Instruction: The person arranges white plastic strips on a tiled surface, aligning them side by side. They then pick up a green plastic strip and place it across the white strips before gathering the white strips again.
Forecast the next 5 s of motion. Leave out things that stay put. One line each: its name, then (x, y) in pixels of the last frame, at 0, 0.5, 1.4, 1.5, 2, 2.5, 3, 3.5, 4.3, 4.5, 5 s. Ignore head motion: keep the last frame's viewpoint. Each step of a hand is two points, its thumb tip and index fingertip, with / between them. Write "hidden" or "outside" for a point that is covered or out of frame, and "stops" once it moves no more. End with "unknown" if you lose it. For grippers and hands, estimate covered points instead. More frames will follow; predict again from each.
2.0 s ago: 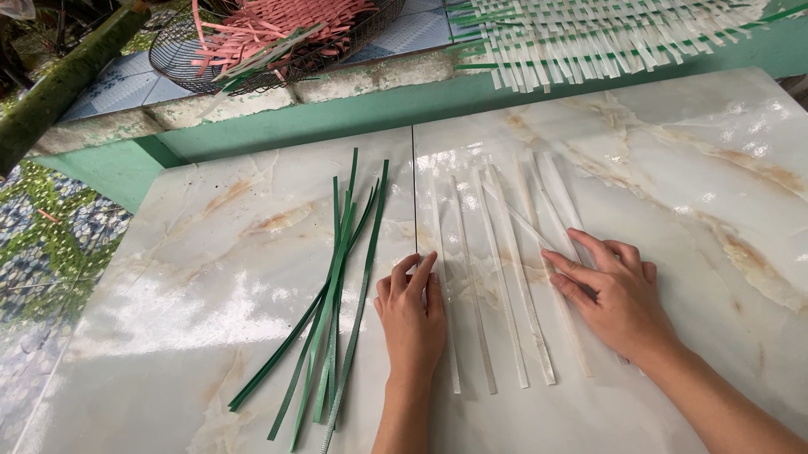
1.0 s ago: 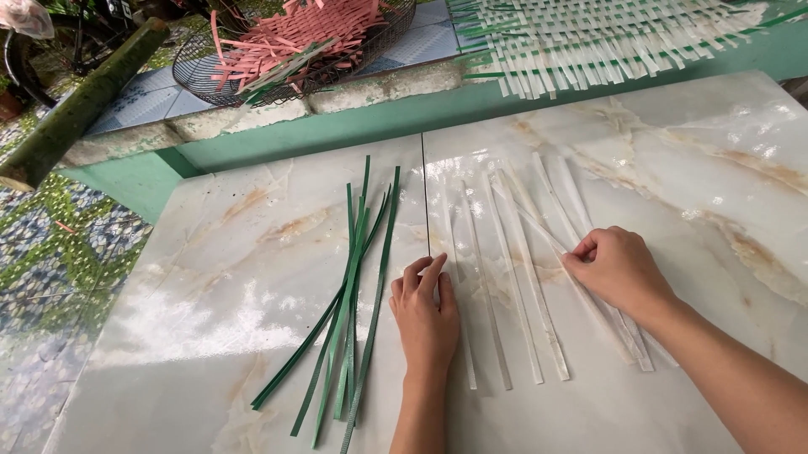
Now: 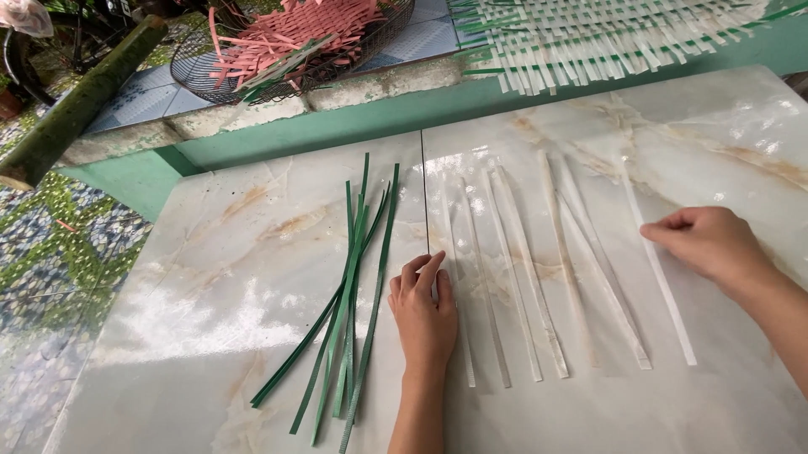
white plastic strip: (598, 252) (598, 252) (598, 252) (598, 252) (598, 252) (598, 252) (621, 262) (618, 264) (657, 265) (662, 241) (654, 242)
right hand: (646, 229)/(655, 241) (566, 287)/(555, 254) (579, 270)/(562, 242) (587, 263)/(573, 240) (604, 268)/(594, 246) (594, 276)/(579, 252) (613, 283)/(601, 253) (606, 284)/(592, 255) (658, 265)/(642, 248) (670, 267)/(651, 251) (663, 263)/(639, 250)

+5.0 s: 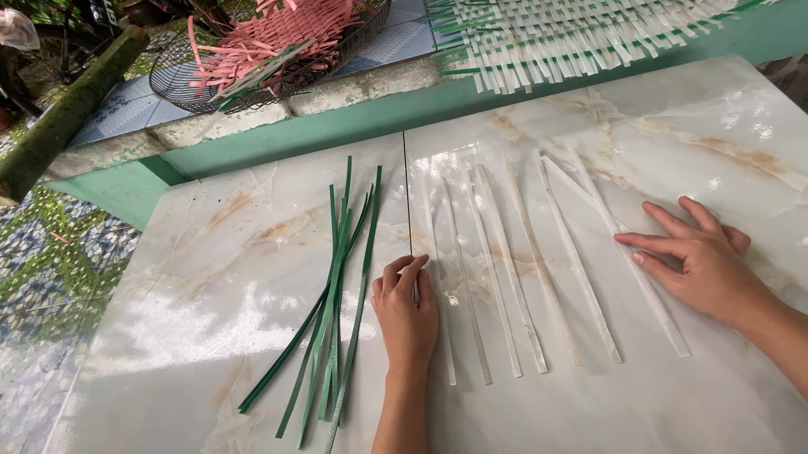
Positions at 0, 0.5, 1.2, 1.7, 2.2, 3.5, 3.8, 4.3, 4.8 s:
white plastic strip: (629, 252) (617, 252) (652, 237) (611, 240) (625, 247) stops
white plastic strip: (629, 235) (631, 232) (677, 207) (677, 207) (677, 207) (687, 242) stops
left hand: (421, 276)/(427, 259) (421, 276)/(428, 259) (422, 276)/(431, 260) (421, 275)/(430, 260) (421, 277)/(430, 260) (423, 278)/(432, 263) (420, 278)/(427, 260) (395, 276)/(392, 256) (435, 283)/(445, 271)
right hand: (639, 255)/(616, 243) (683, 272)/(676, 264) (641, 263)/(656, 240) (622, 263)/(614, 239) (638, 267)/(619, 247) (688, 252)/(698, 256) (734, 229)/(734, 232) (790, 226)/(781, 236) (777, 226)/(778, 230)

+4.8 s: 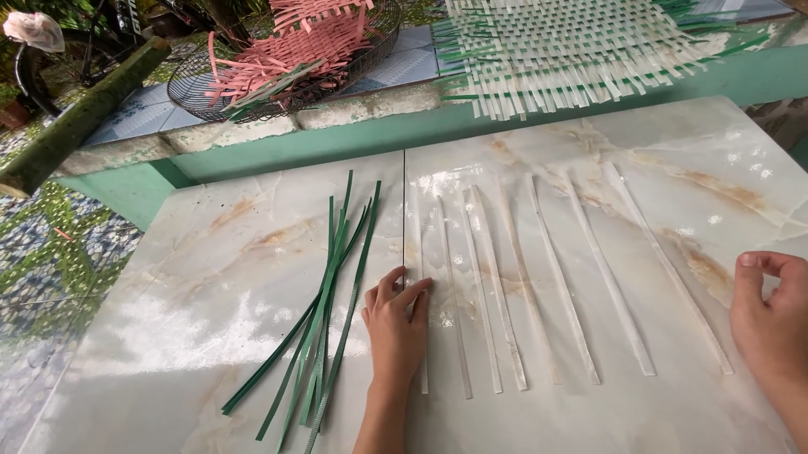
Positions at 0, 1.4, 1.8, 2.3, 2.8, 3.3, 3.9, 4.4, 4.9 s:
left hand: (423, 295)/(433, 285) (455, 293)/(454, 270) (455, 288)/(454, 262) (484, 302)/(482, 278) (505, 305)/(496, 273) (494, 279)/(478, 238) (347, 314)/(366, 299) (342, 322)/(372, 307) (355, 302)/(342, 283)

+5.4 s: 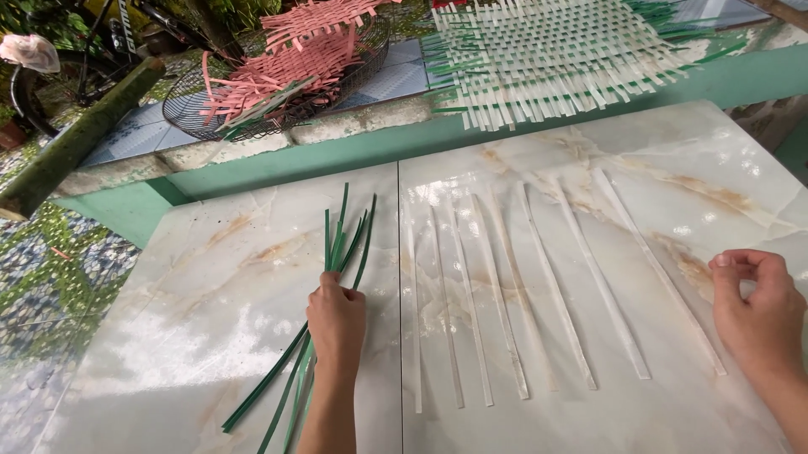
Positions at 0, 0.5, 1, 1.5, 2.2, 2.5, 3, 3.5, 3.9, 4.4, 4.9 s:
green plastic strip: (346, 313) (547, 398) (556, 424) (563, 443) (579, 411) (578, 404) (577, 398) (576, 395) (576, 395) (578, 424) (567, 443)
left hand: (343, 299)/(337, 278) (522, 387)/(535, 375) unknown
right hand: (724, 258)/(729, 264) (735, 258)/(738, 261) (784, 255)/(767, 257) (794, 260)/(770, 253) (787, 257)/(763, 257) (789, 257)/(768, 255) outside/(781, 252) outside/(781, 253) outside/(782, 251) outside/(781, 252) (800, 282)/(782, 250)

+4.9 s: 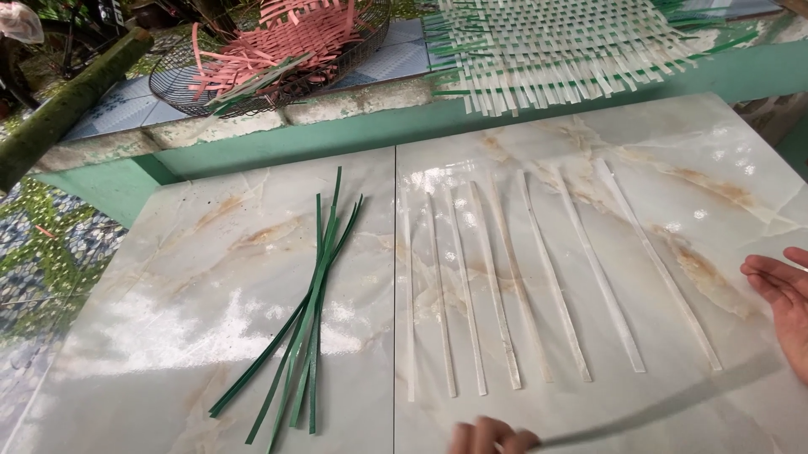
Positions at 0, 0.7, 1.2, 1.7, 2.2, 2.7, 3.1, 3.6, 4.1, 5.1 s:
green plastic strip: (568, 439) (313, 312) (320, 304) hidden hidden hidden hidden hidden hidden hidden
white plastic strip: (409, 296) (409, 296) (409, 296) (412, 294) (485, 283) hidden hidden hidden hidden hidden
white plastic strip: (659, 264) (659, 264) (659, 264) (659, 264) (592, 271) hidden hidden hidden hidden hidden
bunch of white plastic strips: hidden hidden hidden hidden hidden (518, 292) (513, 295) (511, 306) (510, 306) (564, 342)
left hand: (510, 426)/(517, 418) (322, 278)/(317, 266) (387, 269)/(390, 269) (381, 253)/(400, 270) (458, 244)/(475, 263) (513, 270)/(500, 264) (507, 274)/(495, 263) (506, 288)/(490, 275) (499, 317)/(492, 281) (554, 375)/(537, 381)
right hand: (805, 282)/(788, 249) outside/(788, 250) (796, 238)/(763, 249) (714, 211)/(702, 235) (614, 227)/(607, 245) (544, 247)/(535, 266) (554, 256)/(533, 279) (559, 270)/(528, 292) (589, 278)/(545, 287) (565, 313)/(541, 339)

